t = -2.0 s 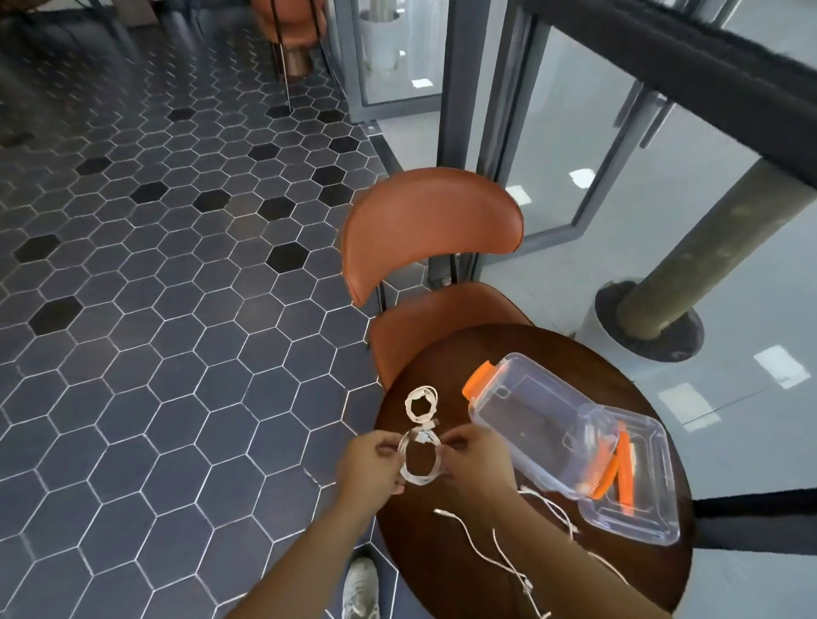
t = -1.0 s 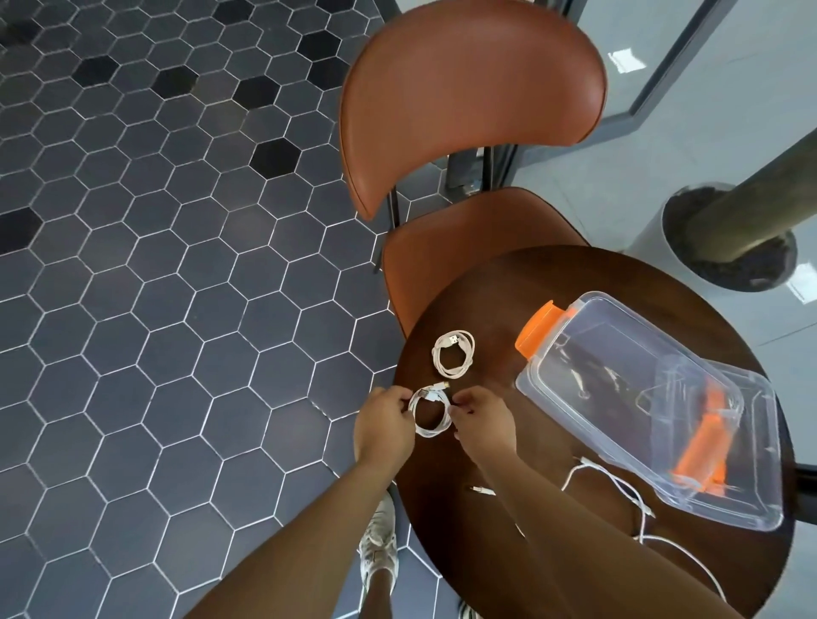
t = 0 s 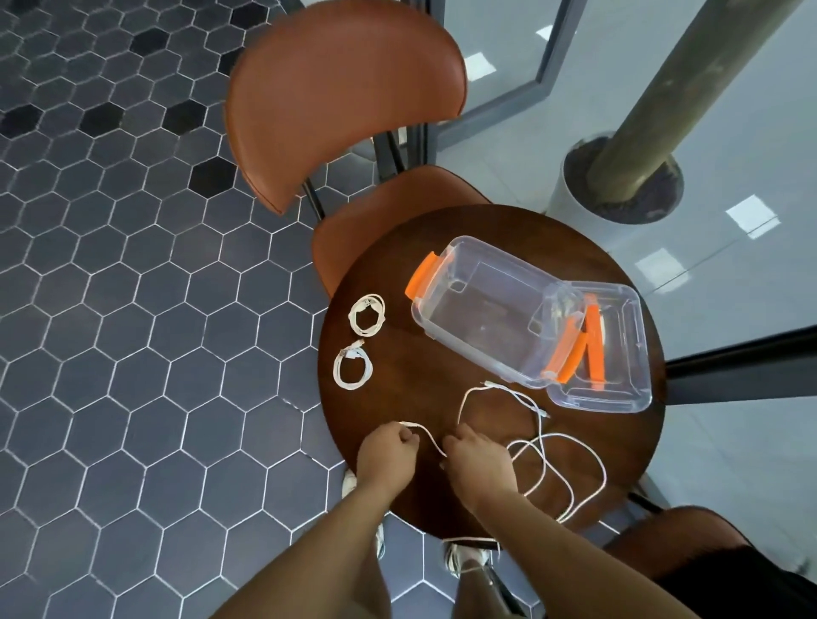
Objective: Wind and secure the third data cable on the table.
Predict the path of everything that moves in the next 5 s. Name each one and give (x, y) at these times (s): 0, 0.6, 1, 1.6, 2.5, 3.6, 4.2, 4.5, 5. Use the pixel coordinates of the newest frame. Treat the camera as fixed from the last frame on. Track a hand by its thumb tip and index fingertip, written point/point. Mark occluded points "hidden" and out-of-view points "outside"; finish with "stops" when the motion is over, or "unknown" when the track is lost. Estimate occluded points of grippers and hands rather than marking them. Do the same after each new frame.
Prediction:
white data cable: (440, 451) (439, 452) (449, 410) (497, 300) (444, 276) (444, 249) (412, 259) (391, 255) (437, 304)
left hand: (414, 434)/(413, 441) (433, 413)/(438, 421) (434, 371)/(459, 374) (269, 168)/(323, 159) (422, 227)/(485, 277) (490, 281)/(496, 336) (337, 139)/(464, 162) (172, 37)/(406, 117) (328, 99)/(582, 365)
right hand: (446, 458)/(447, 452) (447, 485)/(453, 470) (476, 445)/(479, 433) (557, 353)/(552, 365) (481, 126)/(503, 219) (443, 116)/(530, 217) (418, 392)/(434, 375) (457, 401)/(457, 449) (465, 193)/(494, 218)

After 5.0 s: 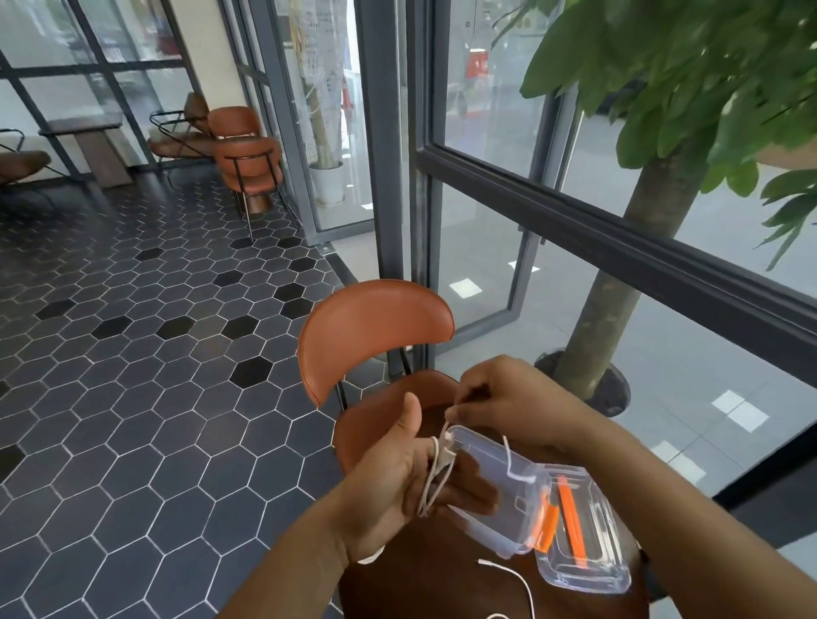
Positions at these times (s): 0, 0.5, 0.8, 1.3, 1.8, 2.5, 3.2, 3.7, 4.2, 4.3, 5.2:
white data cable: (438, 470) (422, 446) (407, 441) (434, 475) (435, 477) (435, 431) (435, 454) (458, 436) (473, 425) (477, 428) (486, 420)
left hand: (409, 391)/(485, 470) (372, 392)/(441, 405) (357, 382)/(423, 383) (374, 394)/(483, 427) (443, 419)/(467, 445) (445, 404)/(455, 386) (451, 448)/(459, 428) (485, 432)/(495, 430) (489, 445)/(498, 442) (482, 438)/(492, 435) (470, 418)/(488, 420)
right hand: (445, 410)/(456, 419) (438, 461)/(435, 451) (443, 521)/(431, 507) (470, 494)/(467, 492) (450, 418)/(450, 425) (451, 483)/(450, 490) (465, 457)/(449, 448) (473, 457)/(469, 444) (490, 436)/(494, 420) (499, 431)/(499, 419) (493, 437)/(490, 413)

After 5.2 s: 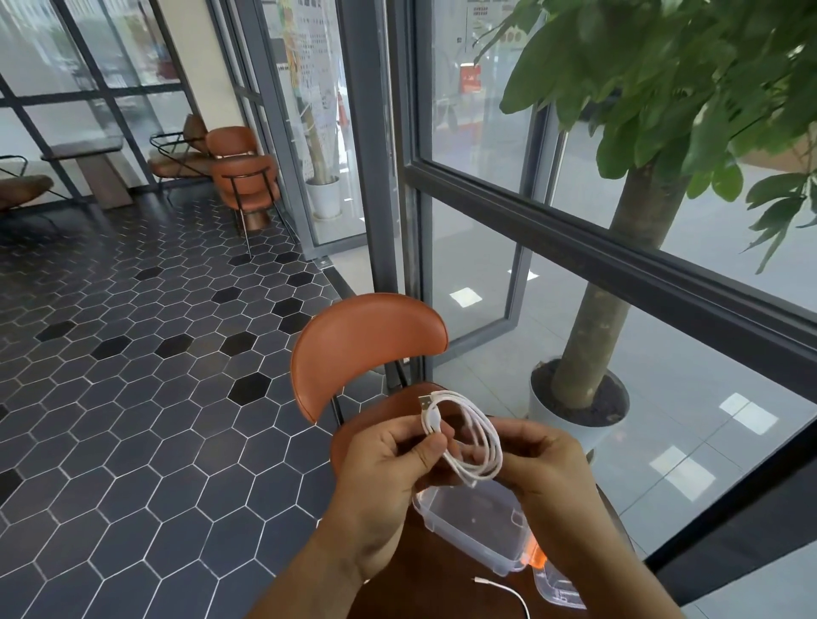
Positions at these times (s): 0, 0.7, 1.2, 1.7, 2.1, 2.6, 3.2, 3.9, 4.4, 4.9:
white data cable: (461, 438) (452, 451) (463, 437) (476, 466) (475, 483) (462, 492) (462, 497) (455, 496) (451, 498) (455, 514)
left hand: (444, 436)/(463, 437) (440, 450)/(457, 447) (441, 442)/(464, 447) (460, 467)/(486, 466) (454, 471)/(476, 475) (447, 475)/(457, 489) (458, 494)/(468, 493) (441, 481)/(455, 467) (438, 478)/(453, 480) (443, 491)/(454, 504)
right hand: (469, 454)/(466, 430) (464, 455)/(460, 436) (514, 412)/(512, 405) (487, 428)/(476, 441) (470, 468)/(460, 480) (470, 486)/(456, 494) (461, 467)/(443, 478) (461, 484)/(447, 478) (447, 489)/(426, 482) (456, 489)/(461, 480)

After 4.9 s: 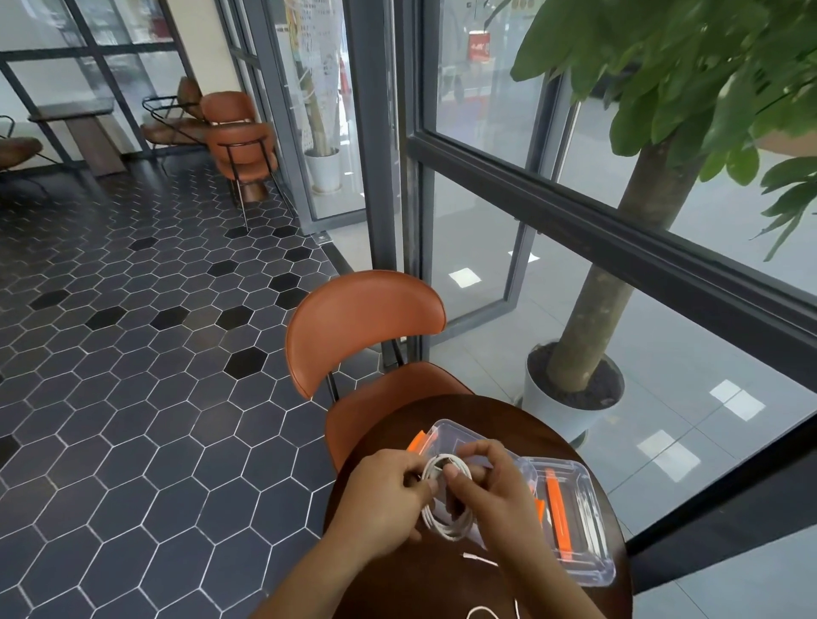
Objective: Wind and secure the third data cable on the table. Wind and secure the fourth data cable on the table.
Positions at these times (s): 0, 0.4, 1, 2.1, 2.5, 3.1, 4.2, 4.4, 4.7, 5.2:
white data cable: (447, 495) (451, 485) (416, 481) (368, 585) (366, 586) (365, 582) stops
white data cable: (504, 587) (504, 587) (504, 587) (504, 587) (504, 587) (504, 587) (491, 537) (491, 530) (475, 496) (424, 539)
left hand: (436, 473)/(446, 486) (441, 473)/(452, 478) (406, 464)/(415, 469) (357, 595)/(357, 583) (351, 587)/(350, 581) (358, 584)/(353, 570) (467, 577)/(468, 580) (470, 570)/(477, 600) (457, 555)/(466, 565) (377, 465)/(393, 469)
right hand: (448, 470)/(455, 462) (443, 463)/(446, 445) (432, 478)/(431, 487) (376, 575)/(377, 577) (376, 580)/(376, 580) (395, 580)/(395, 575) (510, 585)/(514, 593) (498, 586)/(501, 599) (468, 598)/(473, 602) (440, 545)/(441, 572)

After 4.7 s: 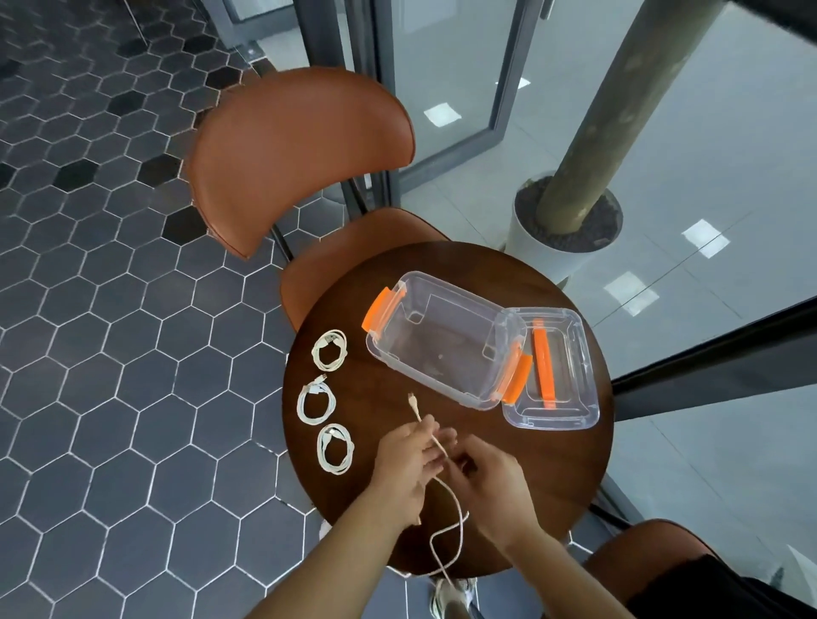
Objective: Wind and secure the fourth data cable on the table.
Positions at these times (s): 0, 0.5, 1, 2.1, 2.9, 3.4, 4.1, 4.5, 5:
white data cable: (447, 491) (402, 498) (400, 467) (282, 367) (316, 316) (268, 332) (370, 376) (292, 333) (234, 307)
left hand: (431, 421)/(441, 430) (292, 345)/(317, 350) (326, 358)/(375, 400) (265, 281)/(316, 288) (334, 290)/(366, 338) (263, 257)/(341, 257) (405, 375)/(392, 434) (309, 270)/(372, 290) (211, 194)/(280, 185)
right hand: (443, 463)/(449, 466) (399, 444)/(402, 479) (411, 361)/(443, 383) (339, 418)/(303, 376) (336, 250)/(365, 292) (284, 459)/(333, 393) (399, 236)/(419, 301) (345, 309)/(331, 332) (327, 433)/(328, 404)

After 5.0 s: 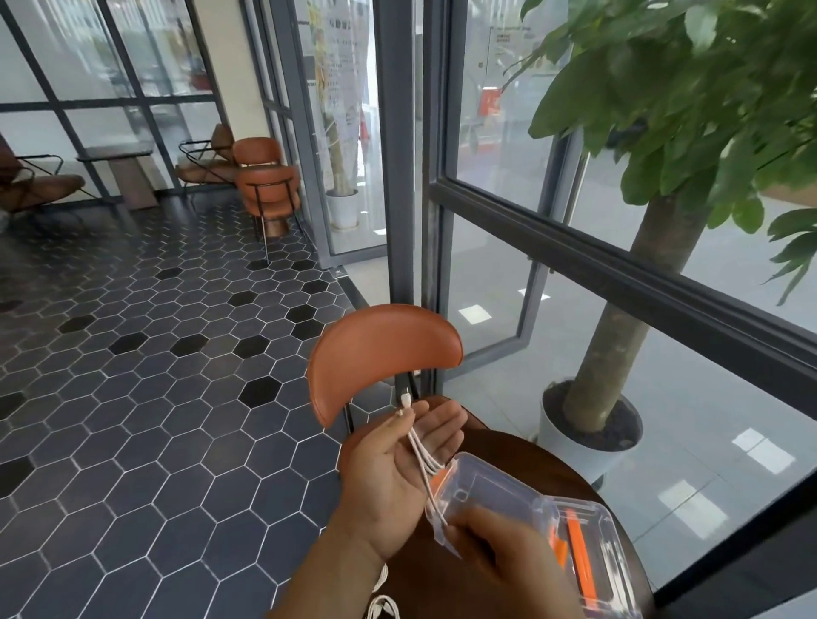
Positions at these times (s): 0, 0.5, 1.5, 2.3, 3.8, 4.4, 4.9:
white data cable: (424, 457) (447, 494) (429, 451) (437, 448) (478, 456) (476, 465) (479, 471)
left hand: (417, 411)/(437, 407) (468, 471)/(481, 496) (417, 408)/(453, 419) (427, 416)/(446, 422) (465, 447)/(485, 449) (453, 449)/(475, 456) (457, 448)/(476, 457)
right hand: (446, 531)/(442, 519) (481, 473)/(496, 480) (436, 509)/(420, 477) (462, 482)/(438, 470) (502, 432)/(485, 431) (506, 444)/(490, 440) (496, 468)/(479, 466)

